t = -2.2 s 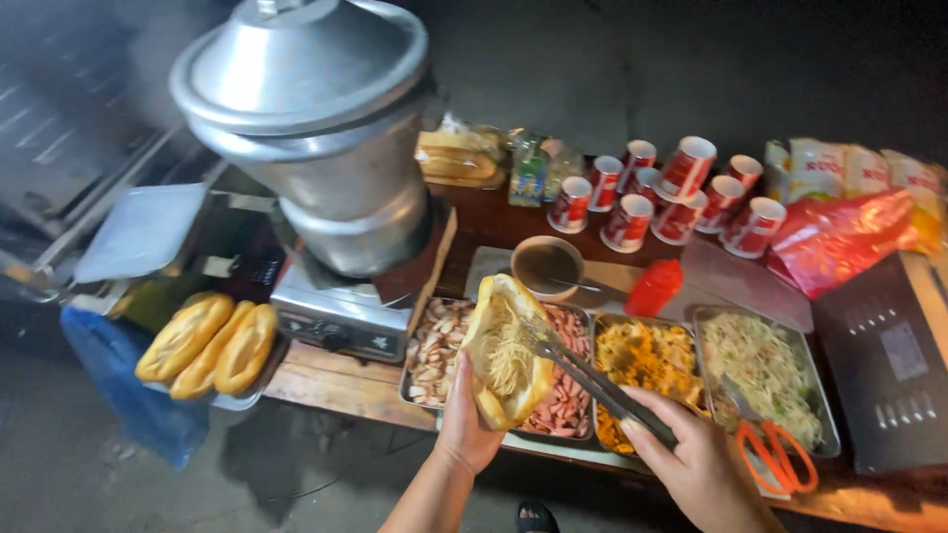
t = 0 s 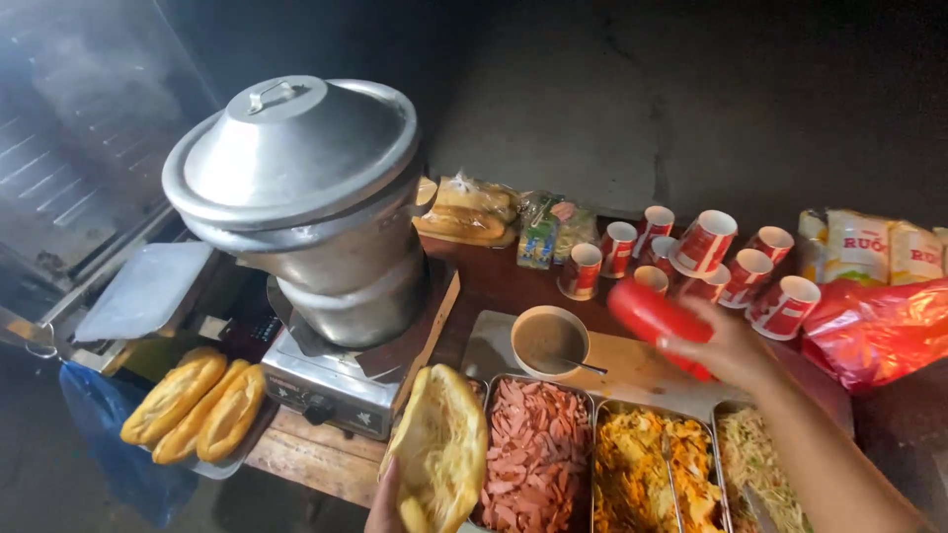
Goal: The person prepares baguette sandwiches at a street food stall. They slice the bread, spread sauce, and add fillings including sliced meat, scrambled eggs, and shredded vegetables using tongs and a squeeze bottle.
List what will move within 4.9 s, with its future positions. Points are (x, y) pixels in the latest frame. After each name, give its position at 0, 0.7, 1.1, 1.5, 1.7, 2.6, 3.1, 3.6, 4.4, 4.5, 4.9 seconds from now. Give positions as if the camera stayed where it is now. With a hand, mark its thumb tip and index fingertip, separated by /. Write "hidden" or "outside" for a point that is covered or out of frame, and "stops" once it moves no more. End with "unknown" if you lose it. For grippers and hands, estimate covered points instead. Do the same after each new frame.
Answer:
split baguette sandwich: (438, 452) (458, 450) (468, 461) (489, 449) (480, 460) (413, 519) outside outside outside outside (448, 529)
metal tongs: (670, 481) (670, 481) (670, 481) (670, 481) (670, 481) (652, 502) (615, 520) (584, 519) outside outside (595, 527)
red squeeze bottle: (659, 323) (555, 461) (572, 368) (598, 361) (652, 352) (672, 376) stops
left hand: (401, 451)/(436, 439) (402, 445)/(460, 427) (408, 456)/(463, 437) (435, 442)/(484, 432) (430, 452)/(477, 446) (376, 517)/(397, 507) outside/(400, 521) (405, 530)/(436, 521) outside/(436, 522) outside/(432, 521) (411, 527)/(441, 513)
right hand: (667, 344)/(682, 299) (514, 498)/(533, 434) (526, 411)/(549, 364) (589, 375)/(590, 354) (642, 340)/(639, 353) outside/(683, 505) outside outside outside outside outside

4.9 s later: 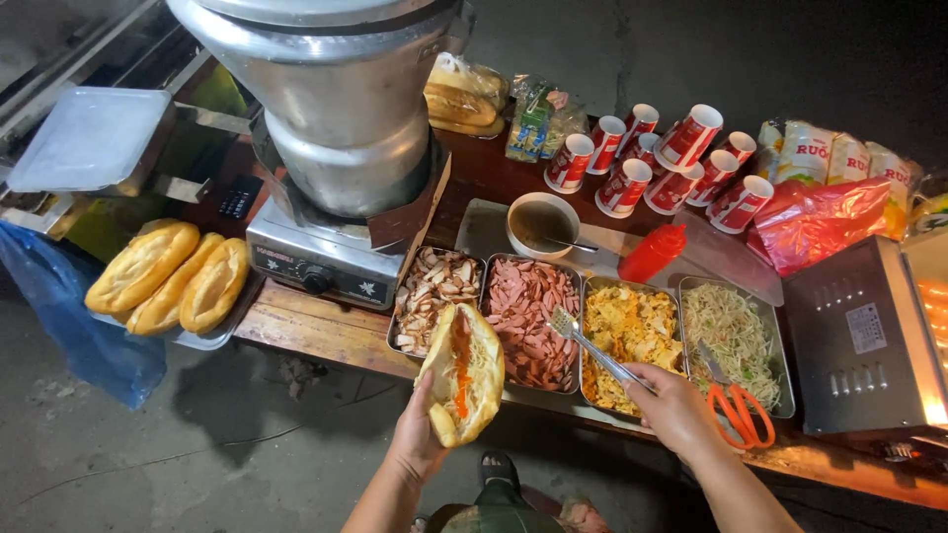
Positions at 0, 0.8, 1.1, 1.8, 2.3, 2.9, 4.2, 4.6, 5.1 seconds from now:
split baguette sandwich: (462, 375) (459, 373) (471, 368) (473, 360) (447, 370) (453, 353) (382, 397) (394, 372) (401, 364)
metal tongs: (603, 357) (602, 360) (559, 369) (542, 383) (602, 340) (534, 385) (490, 288) (475, 307) (450, 308)
left hand: (431, 371)/(452, 365) (427, 369)/(447, 361) (439, 363)/(459, 357) (437, 357)/(461, 352) (426, 377)/(436, 372) (427, 358)/(445, 350) (350, 404)/(375, 393) (355, 380)/(392, 367) (361, 372)/(393, 359)
right hand: (627, 383)/(624, 368) (620, 384)/(620, 371) (593, 400)/(579, 383) (582, 408)/(566, 391) (623, 360)/(620, 340) (583, 407)/(567, 391) (516, 297)/(509, 288) (514, 323)/(499, 312) (490, 322)/(476, 318)

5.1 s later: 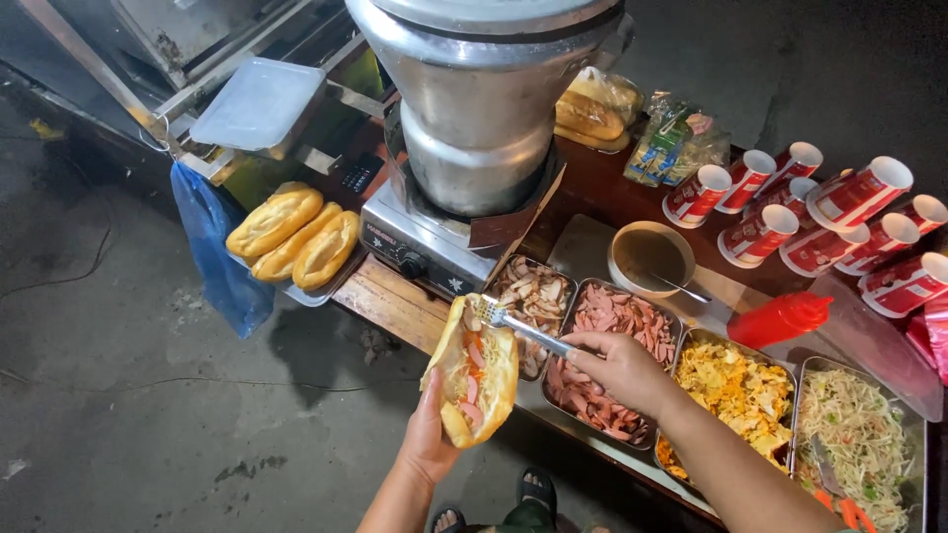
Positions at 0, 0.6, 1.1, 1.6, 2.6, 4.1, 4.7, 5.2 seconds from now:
split baguette sandwich: (472, 370) (446, 383) (454, 379) (468, 370) (441, 373) (439, 385) (446, 382) (451, 371)
metal tongs: (538, 336) (599, 307) (606, 307) (541, 374) (599, 327) (598, 321) (588, 317) (604, 322)
left hand: (434, 369)/(466, 362) (411, 382)/(436, 376) (419, 376)/(447, 374) (432, 370)/(467, 366) (406, 376)/(438, 368) (402, 388)/(430, 379) (410, 384)/(438, 378) (416, 373)/(447, 365)
right hand: (574, 356)/(559, 346) (616, 325)/(613, 315) (622, 332)/(618, 317) (571, 397)/(559, 382) (620, 344)/(616, 335) (632, 336)/(622, 322) (617, 332)/(608, 315) (640, 348)/(629, 336)

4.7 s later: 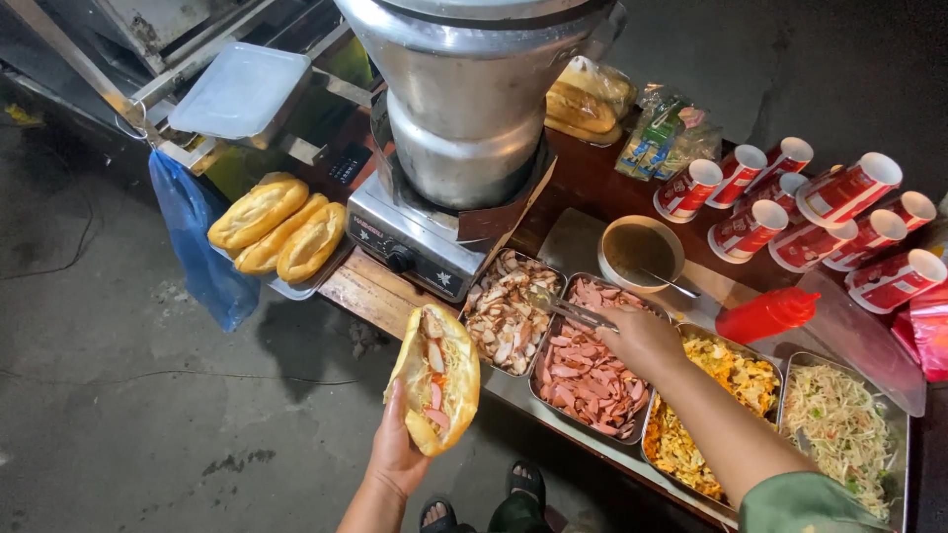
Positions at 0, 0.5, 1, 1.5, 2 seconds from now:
split baguette sandwich: (434, 378) (439, 366) (454, 337) (462, 336) (504, 328)
metal tongs: (578, 312) (593, 318) (538, 402) (644, 347) (659, 353)
left hand: (397, 380)/(426, 373) (403, 369)/(435, 360) (416, 347)/(452, 329) (373, 345)/(459, 311) (465, 323)/(508, 318)
right hand: (607, 327)/(598, 310) (630, 344)/(619, 331) (583, 425)/(566, 404) (651, 385)/(646, 387) (580, 367)/(576, 331)

